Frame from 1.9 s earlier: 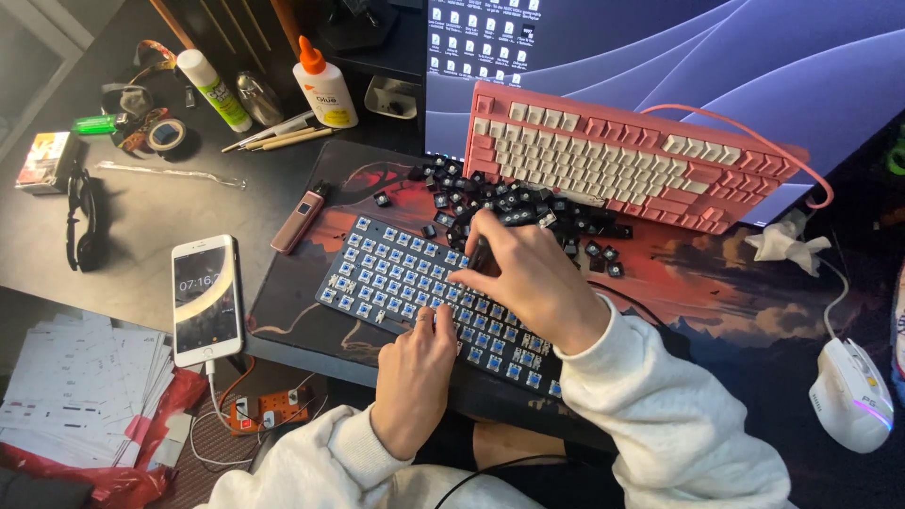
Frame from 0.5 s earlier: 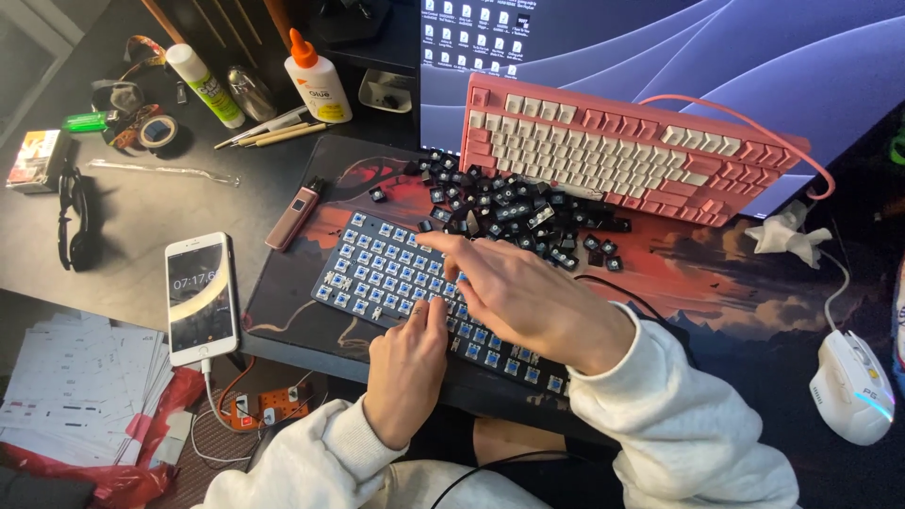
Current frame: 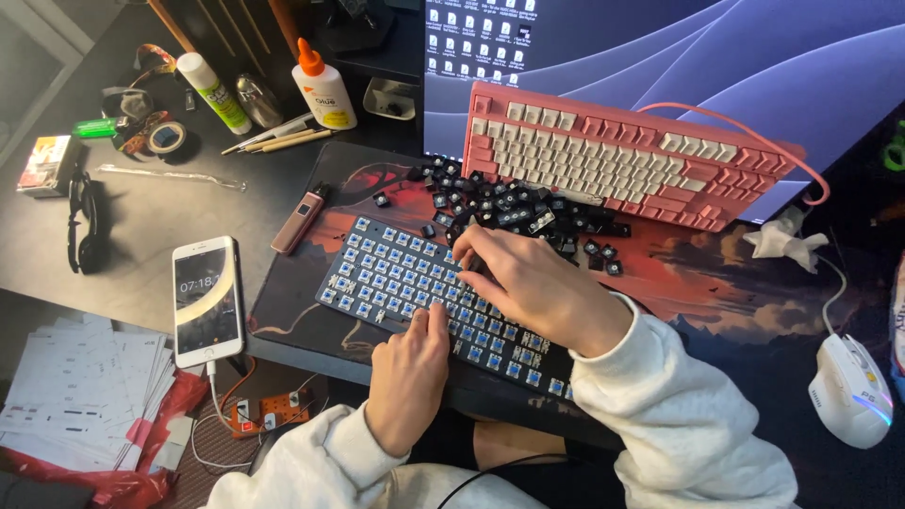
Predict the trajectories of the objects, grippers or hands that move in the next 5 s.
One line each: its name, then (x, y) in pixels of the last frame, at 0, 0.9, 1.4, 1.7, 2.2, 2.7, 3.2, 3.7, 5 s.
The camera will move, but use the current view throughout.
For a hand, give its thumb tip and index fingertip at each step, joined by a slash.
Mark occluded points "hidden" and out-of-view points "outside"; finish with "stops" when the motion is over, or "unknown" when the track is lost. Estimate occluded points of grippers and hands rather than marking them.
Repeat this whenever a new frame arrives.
right hand: (462, 282)/(459, 261) (458, 286)/(465, 278) (456, 288)/(464, 276) (463, 277)/(478, 266) (449, 282)/(452, 254) (452, 256)/(461, 237) (475, 263)/(438, 231) (462, 285)/(441, 247) (463, 284)/(426, 230)

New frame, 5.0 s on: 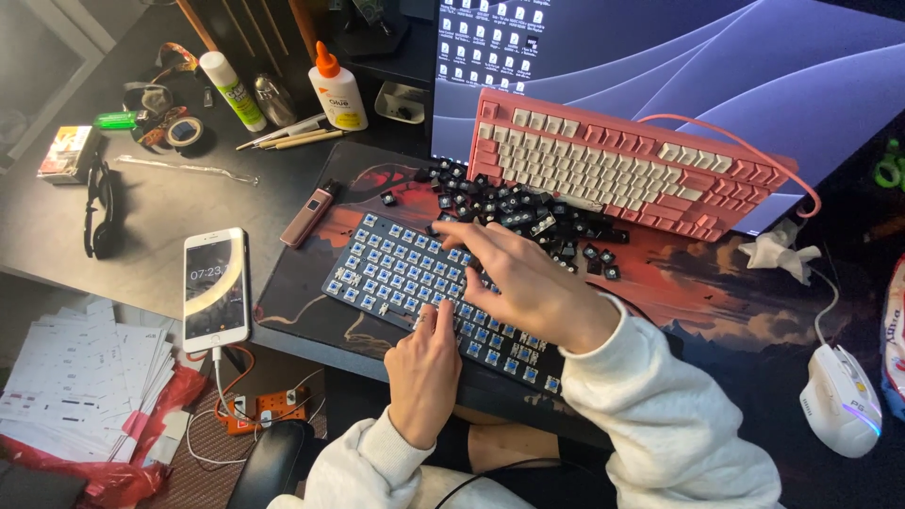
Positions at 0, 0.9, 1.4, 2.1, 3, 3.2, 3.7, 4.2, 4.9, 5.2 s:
black-handled screwdriver: hidden hidden (468, 244) (473, 242) (483, 235) (498, 228) (502, 229) (533, 222) (621, 268) (620, 270)
left hand: (440, 333)/(445, 315) (436, 336)/(445, 314) (437, 338)/(445, 317) (440, 330)/(445, 307) (435, 330)/(441, 321) (438, 325)/(442, 320) (323, 252)/(321, 249) (321, 247)/(314, 239) (544, 327)/(545, 325) (541, 325)/(541, 329)
right hand: (465, 278)/(431, 225) (459, 260)/(444, 219) (466, 260)/(451, 234) (457, 259)/(452, 228) (479, 238)/(465, 209) (492, 228)/(478, 198) (498, 230)/(479, 198) (528, 225)/(519, 174) (619, 264)/(625, 249) (612, 269)/(619, 255)

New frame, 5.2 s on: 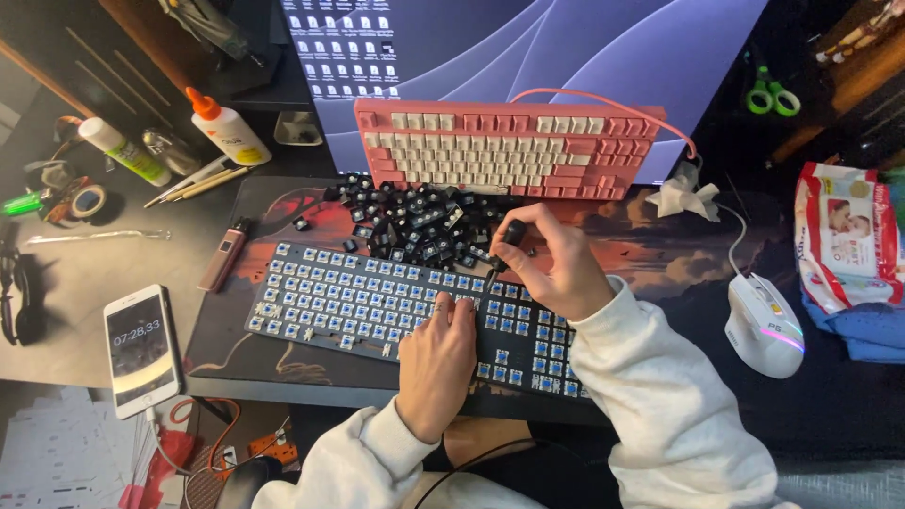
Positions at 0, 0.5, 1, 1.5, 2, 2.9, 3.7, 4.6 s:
right hand: (496, 249)/(502, 234) (491, 263)/(497, 246) (484, 274)/(503, 249) (463, 262)/(504, 243) (533, 274)/(495, 255) (521, 266)/(429, 228) (512, 272)/(503, 268) (513, 266)/(526, 279)

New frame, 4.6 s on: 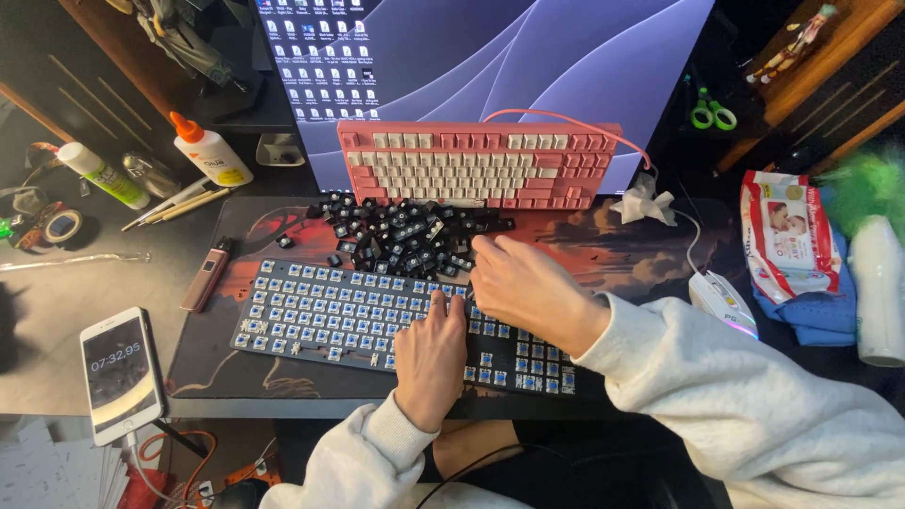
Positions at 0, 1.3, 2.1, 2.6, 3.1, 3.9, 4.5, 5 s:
right hand: (494, 272)/(506, 283) (493, 272)/(482, 287) (508, 260)/(424, 254) (480, 274)/(416, 239) (499, 281)/(499, 276) (484, 272)/(490, 267) (490, 277)/(493, 277) (477, 290)/(480, 285)

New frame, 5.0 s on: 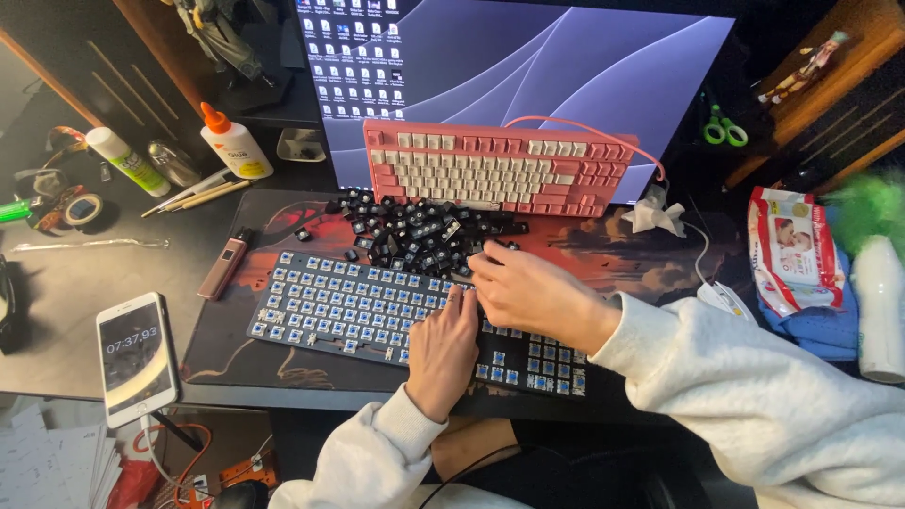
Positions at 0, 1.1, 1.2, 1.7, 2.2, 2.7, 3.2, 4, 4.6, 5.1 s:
right hand: (493, 290)/(495, 285) (505, 273)/(506, 271) (503, 281)/(501, 278) (511, 284)/(505, 285) (538, 280)/(536, 272) (540, 282)/(541, 274) (527, 288)/(536, 279) (533, 284)/(531, 276) (490, 294)/(493, 289) (510, 275)/(506, 274)

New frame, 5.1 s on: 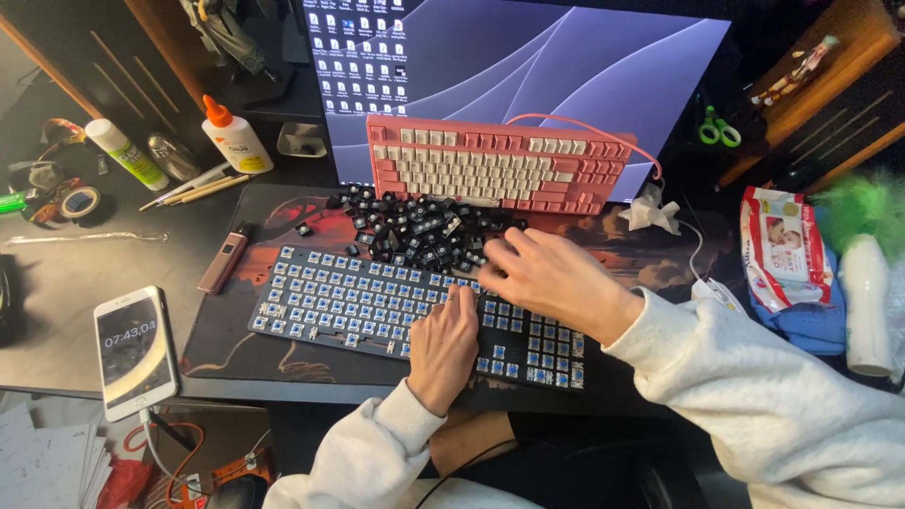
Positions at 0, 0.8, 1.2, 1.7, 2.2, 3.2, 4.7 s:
black-handled screwdriver: hidden hidden hidden (515, 236) (520, 244) (514, 252) (528, 266)
left hand: (456, 334)/(466, 311) (457, 331)/(467, 311) (451, 324)/(466, 303) (463, 318)/(469, 305) (468, 310)/(468, 306) stops
right hand: (511, 270)/(507, 269) (542, 267)/(522, 262) (544, 268)/(530, 253) (515, 246)/(519, 234) (522, 252)/(525, 241) (517, 260)/(518, 248) (532, 250)/(529, 252)

